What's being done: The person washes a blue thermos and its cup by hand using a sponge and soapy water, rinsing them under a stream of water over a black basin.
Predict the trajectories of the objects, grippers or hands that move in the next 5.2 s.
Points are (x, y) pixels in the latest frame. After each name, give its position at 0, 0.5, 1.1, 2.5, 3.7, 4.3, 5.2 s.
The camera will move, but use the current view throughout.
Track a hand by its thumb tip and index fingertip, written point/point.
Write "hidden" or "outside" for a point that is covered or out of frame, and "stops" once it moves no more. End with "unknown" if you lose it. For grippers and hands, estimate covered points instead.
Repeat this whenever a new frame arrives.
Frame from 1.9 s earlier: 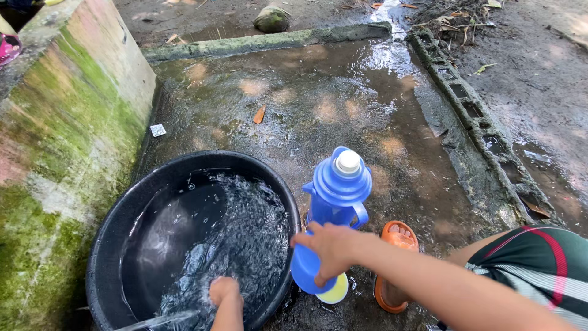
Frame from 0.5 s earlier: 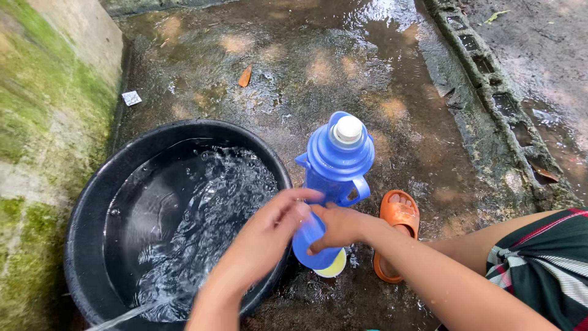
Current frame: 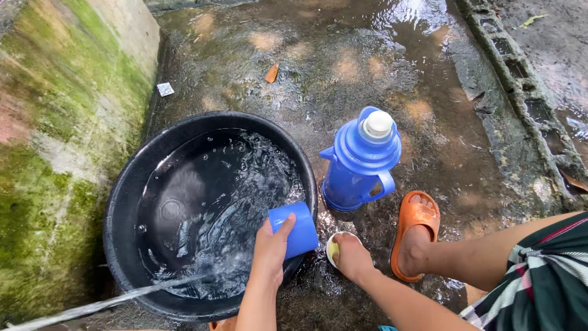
blue plastic thermos cup: (295, 230) (298, 234) (314, 240) (307, 248) (321, 255) (304, 266) (319, 229)
round yellow sponge: (334, 249) (341, 237) (314, 221) (309, 215) (316, 224) (299, 228) (300, 227)
left hand: (292, 216)/(294, 215) (301, 229)/(304, 223) (332, 241)/(330, 222) (273, 208)/(289, 233) (282, 204)/(293, 231) (281, 206)/(293, 229) (273, 207)/(297, 215)
right hand: (337, 255)/(337, 243) (343, 228)/(348, 227) (330, 219)/(329, 204) (313, 219)/(306, 203) (316, 221)/(308, 215) (314, 231)/(306, 210) (331, 187)/(319, 199)

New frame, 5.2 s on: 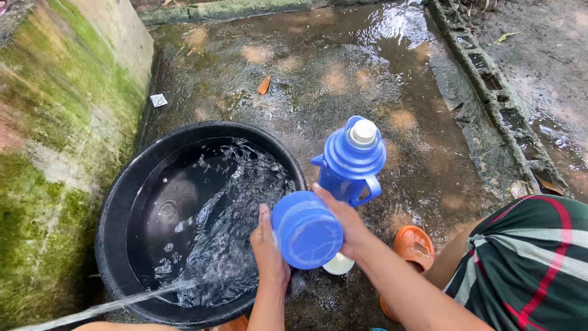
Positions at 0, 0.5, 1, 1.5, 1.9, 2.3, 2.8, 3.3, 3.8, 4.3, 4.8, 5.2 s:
blue plastic thermos cup: (308, 230) (303, 238) (299, 246) (302, 240) (293, 237) (312, 226) (292, 241) (286, 229) (281, 225) (277, 225) (281, 222) (294, 225)
round yellow sponge: (288, 226) (288, 226) (300, 207) (305, 204) (309, 202) (326, 186) (303, 212) (310, 221) (298, 216) (294, 222) (306, 245) (312, 209)
left hand: (263, 210)/(287, 217) (267, 210)/(281, 232) (270, 211)/(278, 239) (290, 128)/(283, 134) (301, 117)/(296, 117) (308, 172)/(303, 193) (251, 216)/(273, 227) (257, 225)/(267, 213) (250, 219)/(266, 210) (241, 218)/(261, 216) (250, 222)/(262, 208) (261, 223)/(275, 209)
right hand: (318, 189)/(307, 201) (294, 241)/(294, 218) (292, 216)/(293, 210) (301, 205)/(302, 215) (295, 203)/(300, 213) (315, 185)/(309, 188) (298, 221)/(292, 206) (313, 246)/(292, 225) (309, 246)/(292, 224) (300, 248)/(286, 225) (310, 265)/(292, 237) (321, 228)/(308, 203)

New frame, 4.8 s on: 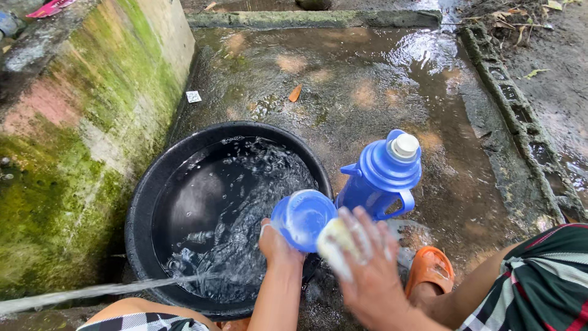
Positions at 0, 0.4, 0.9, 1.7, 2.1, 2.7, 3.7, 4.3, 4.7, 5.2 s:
blue plastic thermos cup: (304, 221) (316, 226) (308, 223) (323, 228) (316, 235) (310, 234) (322, 255) (327, 251) (330, 256) (332, 247)
round yellow sponge: (337, 241) (342, 209) (346, 220) (326, 248) (337, 233) (339, 204) (325, 214) (353, 232) (362, 235) (366, 224)
left hand: (274, 217)/(288, 205) (284, 220)/(298, 207) (272, 215)/(288, 209) (290, 223)/(305, 219) (287, 223)/(305, 219) (281, 221)/(296, 213) (295, 205)/(299, 234) (306, 201)/(301, 237) (299, 199)/(302, 227) (299, 195)/(305, 226)
right hand: (339, 261)/(325, 232) (350, 228)/(339, 202) (346, 239)/(347, 219) (338, 271)/(325, 259) (342, 257)/(334, 240) (340, 237)/(334, 224) (339, 235)/(338, 218) (348, 224)/(337, 216) (354, 224)/(339, 219) (356, 215)/(339, 208)

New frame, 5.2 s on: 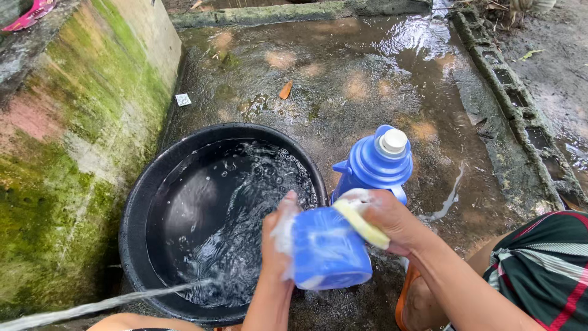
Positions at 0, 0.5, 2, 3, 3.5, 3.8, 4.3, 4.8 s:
blue plastic thermos cup: (328, 248) (313, 247) outside (185, 323) (204, 308) (240, 239) (303, 211) (309, 210)
round yellow sponge: (361, 223) (348, 226) (139, 309) (177, 300) (204, 287) (259, 233) (309, 236) (355, 230)
left hand: (292, 198)/(299, 229) (277, 204)/(288, 209) outside outside outside (217, 228)/(221, 222) (282, 210)/(303, 204) (279, 197)/(315, 193)
right hand: (351, 215)/(334, 208) (349, 211)/(324, 208) (142, 303)/(134, 285) (179, 296)/(170, 278) (210, 280)/(199, 262) (268, 233)/(264, 216) (316, 244)/(318, 216) (354, 239)/(350, 214)

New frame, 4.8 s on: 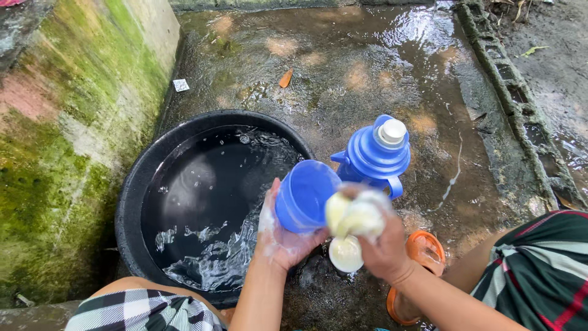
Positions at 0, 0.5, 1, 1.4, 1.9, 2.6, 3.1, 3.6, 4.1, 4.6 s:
blue plastic thermos cup: (307, 196) (313, 208) (319, 195) (315, 197) (307, 198) (303, 202) (304, 200) (298, 208) stops
round yellow sponge: (352, 216) (329, 213) (312, 211) (309, 213) (306, 214) hidden hidden (295, 206) hidden hidden
left hand: (277, 181)/(314, 179) (282, 190)/(310, 191) (286, 189)/(317, 193) (294, 187)/(312, 187) (283, 190)/(305, 188) (273, 192)/(295, 186) (277, 189)/(300, 190) (271, 190)/(297, 190) (274, 189)/(299, 189) (275, 191)/(297, 190)
right hand: (350, 225)/(347, 200) (321, 236)/(317, 228) (306, 232)/(312, 216) (318, 225)/(321, 215) (304, 231)/(303, 217) (302, 238)/(299, 222) (300, 232)/(291, 216) (316, 245)/(308, 234) (310, 241)/(305, 217) (305, 241)/(299, 217)

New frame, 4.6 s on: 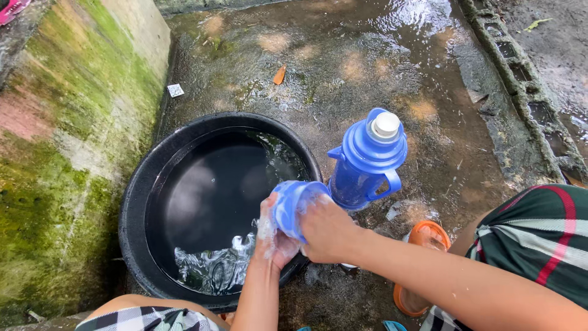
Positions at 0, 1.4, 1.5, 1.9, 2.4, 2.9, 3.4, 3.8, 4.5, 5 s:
blue plastic thermos cup: (298, 208) (304, 224) (306, 221) (311, 219) (309, 223) (320, 228) (296, 213) (295, 211) (289, 207) (296, 211)
round yellow sponge: hidden (312, 193) (314, 183) (316, 177) (317, 173) (306, 175) (324, 185) (307, 180) (323, 193) (321, 185)
left hand: (271, 193)/(294, 190) (276, 200)/(284, 215) (276, 202)/(285, 212) (275, 196)/(289, 214) (269, 190)/(282, 212) (291, 191)/(295, 212) (261, 207)/(273, 198) (263, 204)/(273, 196) (257, 205)/(266, 200) (262, 206)/(271, 201)
right hand: (304, 242)/(297, 217) (304, 202)/(299, 193) (305, 190)/(304, 190) (308, 185)/(302, 185) (302, 181)/(297, 179) (297, 191)/(291, 179) (321, 189)/(311, 180) (309, 194)/(303, 183) (319, 216)/(308, 209) (319, 210)/(316, 200)

